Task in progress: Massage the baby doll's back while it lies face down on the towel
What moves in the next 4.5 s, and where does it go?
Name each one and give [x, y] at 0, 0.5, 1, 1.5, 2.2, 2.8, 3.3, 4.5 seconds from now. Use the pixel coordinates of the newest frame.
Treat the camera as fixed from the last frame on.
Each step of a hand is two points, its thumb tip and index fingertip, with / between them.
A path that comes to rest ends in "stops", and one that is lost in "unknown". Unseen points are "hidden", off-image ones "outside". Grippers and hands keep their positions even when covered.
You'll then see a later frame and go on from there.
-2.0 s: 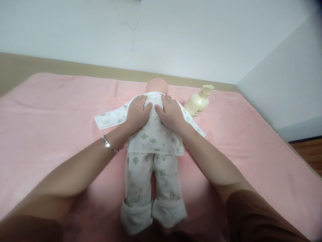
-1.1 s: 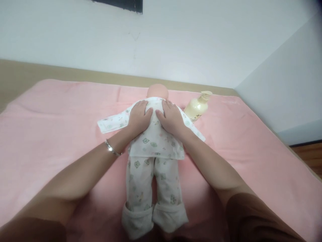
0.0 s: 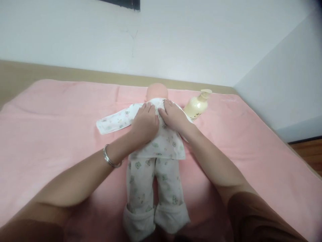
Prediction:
left hand: [155, 114]/[155, 108] [154, 110]/[151, 106] [153, 108]/[153, 106] [153, 112]/[156, 111] [151, 107]/[151, 107] [151, 107]/[151, 106] [151, 107]/[151, 106] [154, 114]/[157, 117]
right hand: [160, 108]/[163, 102] [159, 111]/[161, 110] [159, 110]/[160, 110] [159, 108]/[162, 104] [158, 108]/[161, 100] [159, 109]/[161, 102] [159, 109]/[161, 108] [160, 108]/[162, 107]

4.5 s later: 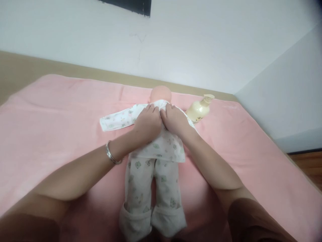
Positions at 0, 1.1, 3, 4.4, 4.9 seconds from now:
left hand: [157, 115]/[159, 118] [153, 110]/[155, 109] [152, 110]/[154, 106] [152, 110]/[154, 105] [152, 109]/[153, 102]
right hand: [163, 110]/[165, 108] [164, 109]/[161, 98] unknown

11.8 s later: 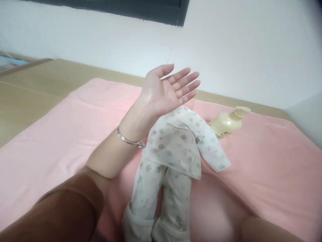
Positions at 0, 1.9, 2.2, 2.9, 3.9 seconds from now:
left hand: [171, 68]/[188, 67] [175, 69]/[189, 71] [211, 96]/[225, 107] [211, 96]/[218, 106] [157, 49]/[189, 45]

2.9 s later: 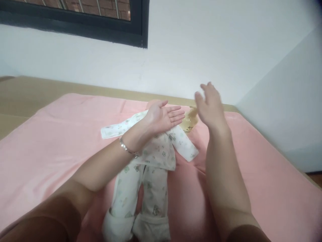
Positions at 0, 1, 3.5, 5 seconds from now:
left hand: [169, 102]/[179, 108] [115, 73]/[139, 69] [146, 109]/[180, 120] unknown
right hand: [196, 94]/[195, 90] [190, 104]/[187, 100] unknown

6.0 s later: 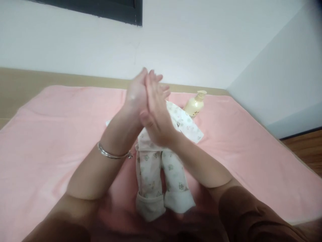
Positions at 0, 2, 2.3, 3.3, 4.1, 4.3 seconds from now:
baby doll in white patterned pajamas: [161, 148] [160, 142] [159, 141] [161, 142] stops
left hand: [150, 65]/[166, 74] [150, 106]/[154, 109] [149, 106]/[153, 109] [148, 106]/[153, 109] [154, 109]/[152, 107] [162, 117]/[160, 107]
right hand: [142, 112]/[137, 76] [161, 109]/[165, 101] [154, 118]/[151, 108] [158, 118]/[160, 108] [163, 110]/[164, 105] [164, 104]/[166, 103]

